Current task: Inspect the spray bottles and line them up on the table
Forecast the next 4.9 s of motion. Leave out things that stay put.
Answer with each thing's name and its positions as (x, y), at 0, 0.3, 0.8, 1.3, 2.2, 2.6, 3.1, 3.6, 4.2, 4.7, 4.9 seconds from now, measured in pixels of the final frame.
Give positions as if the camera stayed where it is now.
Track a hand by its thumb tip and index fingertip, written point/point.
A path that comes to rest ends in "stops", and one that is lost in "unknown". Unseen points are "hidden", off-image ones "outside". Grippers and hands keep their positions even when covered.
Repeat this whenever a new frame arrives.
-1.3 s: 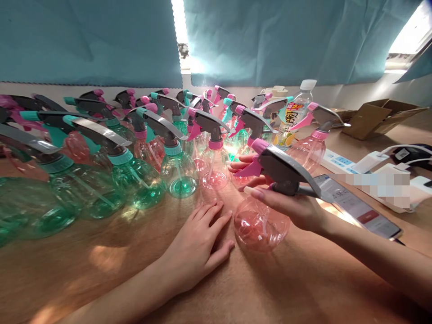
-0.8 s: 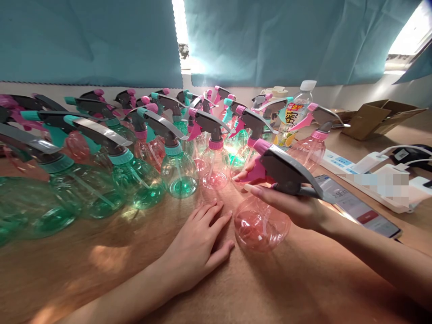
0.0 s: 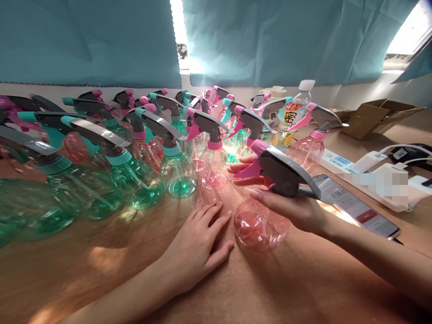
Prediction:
pink spray bottle: (267, 206) (267, 206) (267, 206) (268, 207) (275, 211) (273, 210) (269, 209) (269, 210) (267, 209) (268, 210) (271, 211)
right hand: (246, 193)/(231, 166) (246, 192)/(230, 157) (248, 194)/(235, 152) (252, 196)/(231, 157) (262, 199)/(241, 183) (261, 197)/(233, 172) (256, 193)/(237, 169) (247, 201)/(237, 163) (250, 201)/(232, 176) (257, 201)/(244, 188) (259, 202)/(248, 190)

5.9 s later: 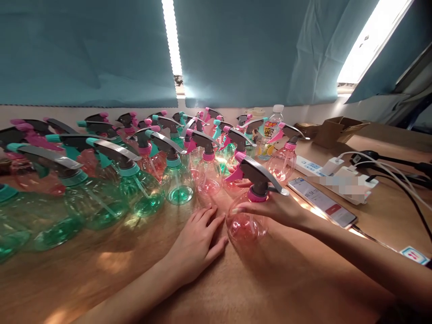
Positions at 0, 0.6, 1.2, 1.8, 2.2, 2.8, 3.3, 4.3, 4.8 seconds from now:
pink spray bottle: (251, 204) (272, 187) (266, 155) stops
pink spray bottle: (285, 157) (285, 157) (285, 157) (285, 157) (285, 157) (318, 145) (294, 188) (247, 204) (250, 200)
left hand: (225, 238)/(226, 219) (231, 241)/(232, 223) (266, 220)/(266, 204) (269, 217)/(268, 201) (276, 209)/(277, 198) (284, 202)/(285, 195) (264, 219)/(260, 201) (256, 234)/(241, 193) (260, 228)/(244, 189)
right hand: (235, 206)/(231, 180) (269, 197)/(274, 181) (260, 162)/(276, 163) (263, 162)/(269, 157) (294, 149)/(297, 147) (303, 135)/(303, 136) (284, 180)/(281, 176) (261, 167)/(265, 155) (274, 167)/(277, 150)

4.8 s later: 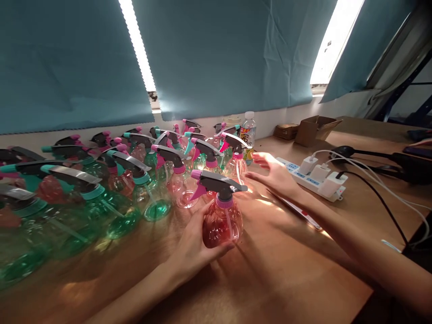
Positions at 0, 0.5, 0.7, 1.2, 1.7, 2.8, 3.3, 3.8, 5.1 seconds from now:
pink spray bottle: (223, 212) (208, 223) (191, 228) (184, 247) (174, 237) (183, 225) (182, 225) (187, 223) (193, 223)
left hand: (232, 242)/(217, 202) (203, 260)/(193, 218) (193, 264)/(185, 223) (207, 275)/(199, 228) (202, 267)/(198, 229) (199, 269)/(200, 236) stops
right hand: (244, 177)/(249, 158) (203, 219)/(194, 199) (199, 208)/(189, 201) (170, 242)/(162, 203) (184, 211)/(192, 211) (190, 211)/(185, 192) (190, 211)/(184, 194) (193, 208)/(197, 207) (190, 220)/(177, 193)

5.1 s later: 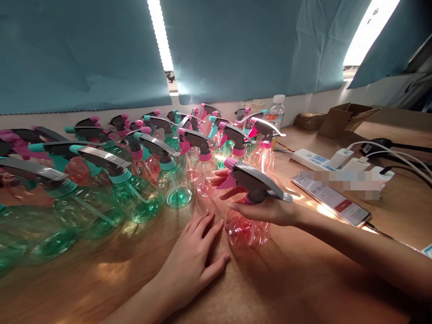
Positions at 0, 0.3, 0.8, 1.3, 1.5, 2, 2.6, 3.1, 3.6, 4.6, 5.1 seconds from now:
right hand: (228, 208)/(213, 178) (229, 205)/(211, 173) (240, 203)/(222, 194) (238, 203)/(223, 191) (235, 201)/(214, 183) (230, 200)/(214, 174) (229, 199)/(216, 173) (244, 203)/(252, 195) (241, 202)/(226, 191) (231, 200)/(221, 192) (233, 201)/(216, 186)

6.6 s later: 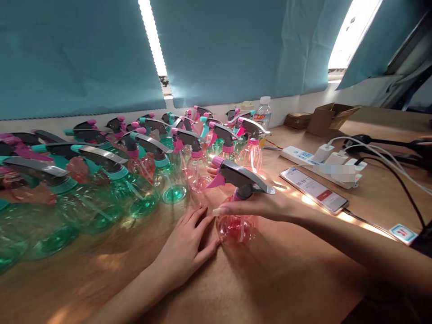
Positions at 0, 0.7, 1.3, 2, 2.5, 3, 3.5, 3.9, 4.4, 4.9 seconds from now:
pink spray bottle: (239, 208) (290, 174) (271, 145) (273, 149) stops
green spray bottle: hidden hidden hidden hidden outside outside outside outside outside (184, 240)
left hand: (219, 238)/(218, 220) (231, 228)/(229, 210) (278, 201)/(275, 188) (278, 201)/(277, 186) (230, 244)/(237, 225) outside outside outside outside (175, 297)/(147, 253)
right hand: (219, 214)/(225, 195) (292, 162)/(283, 156) (268, 134)/(269, 136) (272, 142)/(277, 131) (242, 194)/(244, 187) outside outside outside outside outside/(79, 273)

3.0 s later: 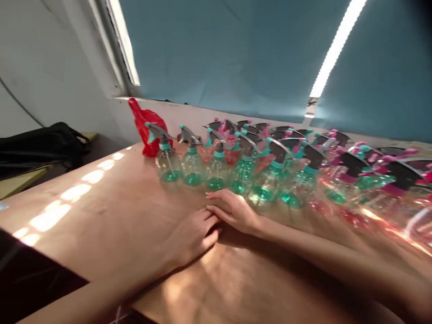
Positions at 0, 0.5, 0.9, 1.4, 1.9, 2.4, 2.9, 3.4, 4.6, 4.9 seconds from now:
green spray bottle: (167, 158) (173, 160) (174, 161) (176, 190) (293, 231) (353, 234) (359, 235) (364, 239) (359, 237) (359, 237)
left hand: (219, 229)/(225, 227) (169, 168)/(157, 156) (169, 158)/(166, 152) (180, 200)/(165, 186) (340, 266)/(316, 219) (430, 282)/(396, 212) (344, 251)/(350, 231) (339, 249)/(343, 228) stops
right hand: (212, 209)/(208, 200) (173, 195)/(167, 185) (172, 191)/(167, 181) (205, 217)/(207, 193) (311, 221)/(308, 203) (393, 206)/(382, 195) (394, 200)/(385, 195) (400, 202)/(396, 196) (391, 204)/(375, 185) (386, 204)/(371, 185)

